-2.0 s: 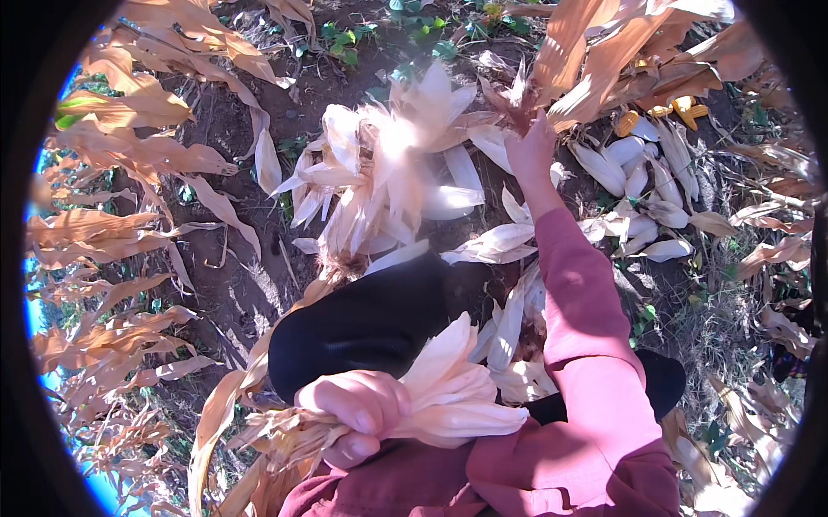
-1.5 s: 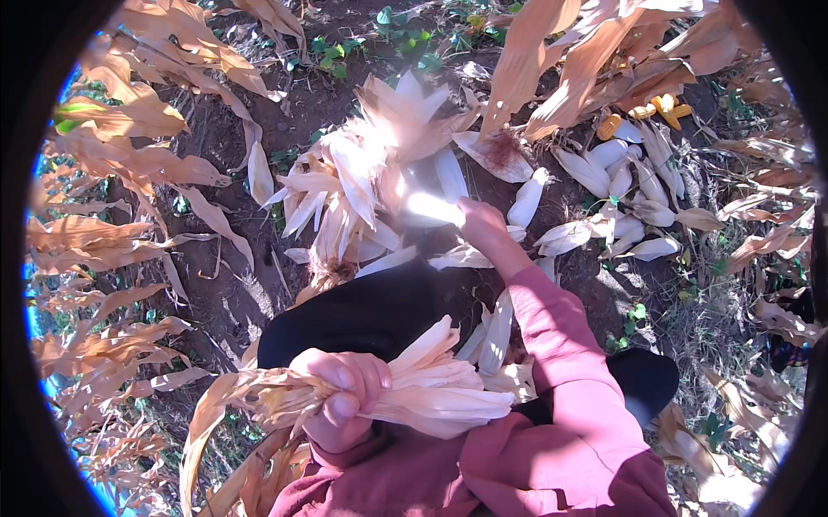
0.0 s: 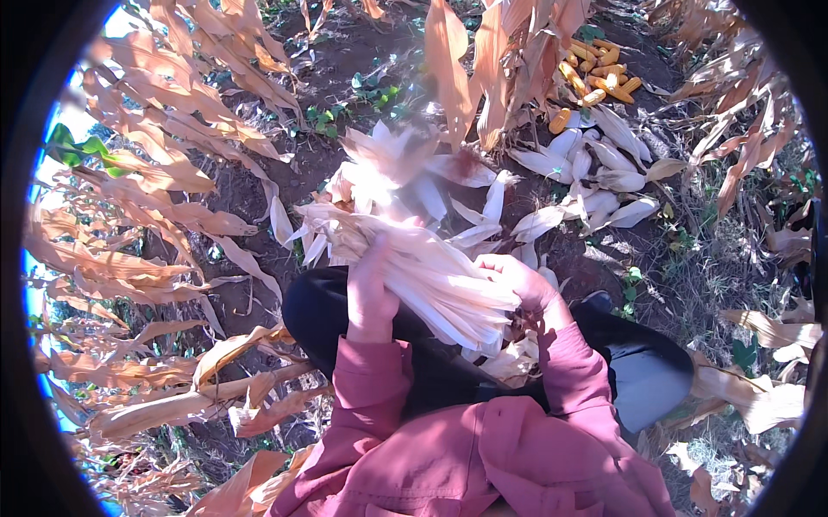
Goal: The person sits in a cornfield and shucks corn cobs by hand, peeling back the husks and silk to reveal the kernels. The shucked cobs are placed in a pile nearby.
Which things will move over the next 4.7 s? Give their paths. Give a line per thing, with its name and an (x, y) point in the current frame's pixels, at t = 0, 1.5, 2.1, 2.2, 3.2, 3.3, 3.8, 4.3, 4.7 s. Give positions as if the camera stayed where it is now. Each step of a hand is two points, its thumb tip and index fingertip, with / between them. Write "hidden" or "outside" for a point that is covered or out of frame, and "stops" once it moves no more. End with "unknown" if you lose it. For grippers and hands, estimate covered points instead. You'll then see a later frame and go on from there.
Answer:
bundle of pale corn husks: (414, 274) (358, 273) (368, 279) (387, 284) (480, 280) (478, 280) (475, 270) (474, 278) (505, 278)
large fanned corn husk: (375, 184) (372, 194) (404, 188) (427, 184) (497, 170) (481, 176) (515, 197) (558, 200) (577, 193)
left hand: (382, 236)/(393, 218) (325, 295)/(331, 294) (323, 274)/(330, 280) (345, 254)/(352, 260) (482, 230)/(470, 208) (483, 230)/(472, 208) (460, 223)/(455, 203) (467, 229)/(461, 215) (513, 262)/(518, 237)
right hand: (474, 275)/(469, 284) (406, 225)/(412, 216) (463, 224)/(458, 234) (479, 224)/(468, 231) (491, 222)/(492, 211) (485, 227)/(485, 215) (514, 213)/(504, 206) (555, 204)/(553, 201) (560, 201)/(568, 197)

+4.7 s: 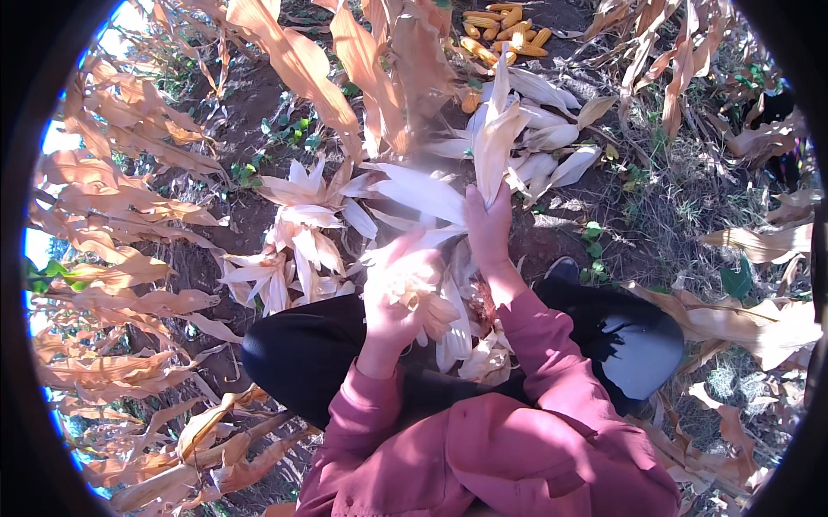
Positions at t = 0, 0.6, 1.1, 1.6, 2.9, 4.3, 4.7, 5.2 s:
bundle of pale corn husks: (420, 295) (450, 304) (435, 289) (430, 288) (434, 288) (372, 281) (384, 284) (394, 288)
large fanned corn husk: (468, 181) (472, 184) (566, 155) (525, 175) (525, 175) hidden hidden hidden
left hand: (426, 275)/(421, 248) (450, 254)/(449, 242) (415, 240)/(408, 225) (418, 238)/(418, 230) (418, 239)/(419, 234) (317, 251)/(348, 222) (344, 247)/(354, 232) (350, 250)/(356, 240)
right hand: (470, 189)/(480, 181) (462, 191)/(457, 202) (552, 171)/(546, 183) (427, 232)/(428, 217) (428, 235)/(429, 230) (420, 287)/(406, 274) (451, 289)/(434, 272) (460, 299)/(454, 296)

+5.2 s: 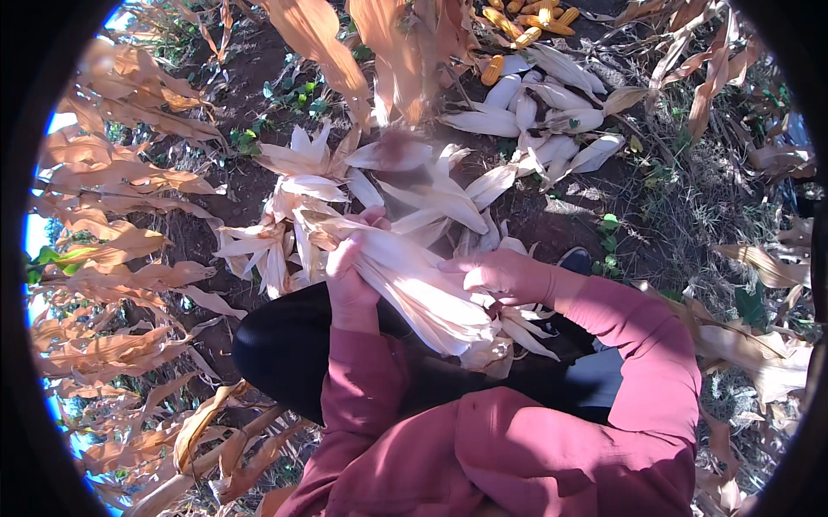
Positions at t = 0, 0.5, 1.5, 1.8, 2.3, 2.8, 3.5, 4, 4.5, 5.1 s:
bundle of pale corn husks: (404, 278) (391, 269) (405, 275) (406, 278) (414, 276) (427, 288) (382, 275) (401, 279) (408, 283) (377, 271)
splayed white husk piece: (449, 198) (449, 198) (449, 198) (449, 198) (449, 198) (449, 198) (445, 204) (449, 194) (424, 197) (578, 205)
left hand: (356, 235)/(363, 222) (331, 220)/(334, 199) (361, 236)/(370, 219) (354, 233)/(361, 218) (379, 228)/(374, 208) (394, 237)/(410, 213) (369, 243)/(354, 233) (395, 236)/(393, 227) (385, 230)/(375, 203) (334, 246)/(337, 244)
right hand: (474, 294)/(467, 288) (488, 263)/(487, 252) (447, 257)/(439, 245) (472, 204)/(466, 208) (435, 263)/(439, 246) (439, 263)/(438, 260) (459, 233)/(467, 225) (458, 199)/(447, 199) (429, 205)/(419, 209) (559, 193)/(552, 201)

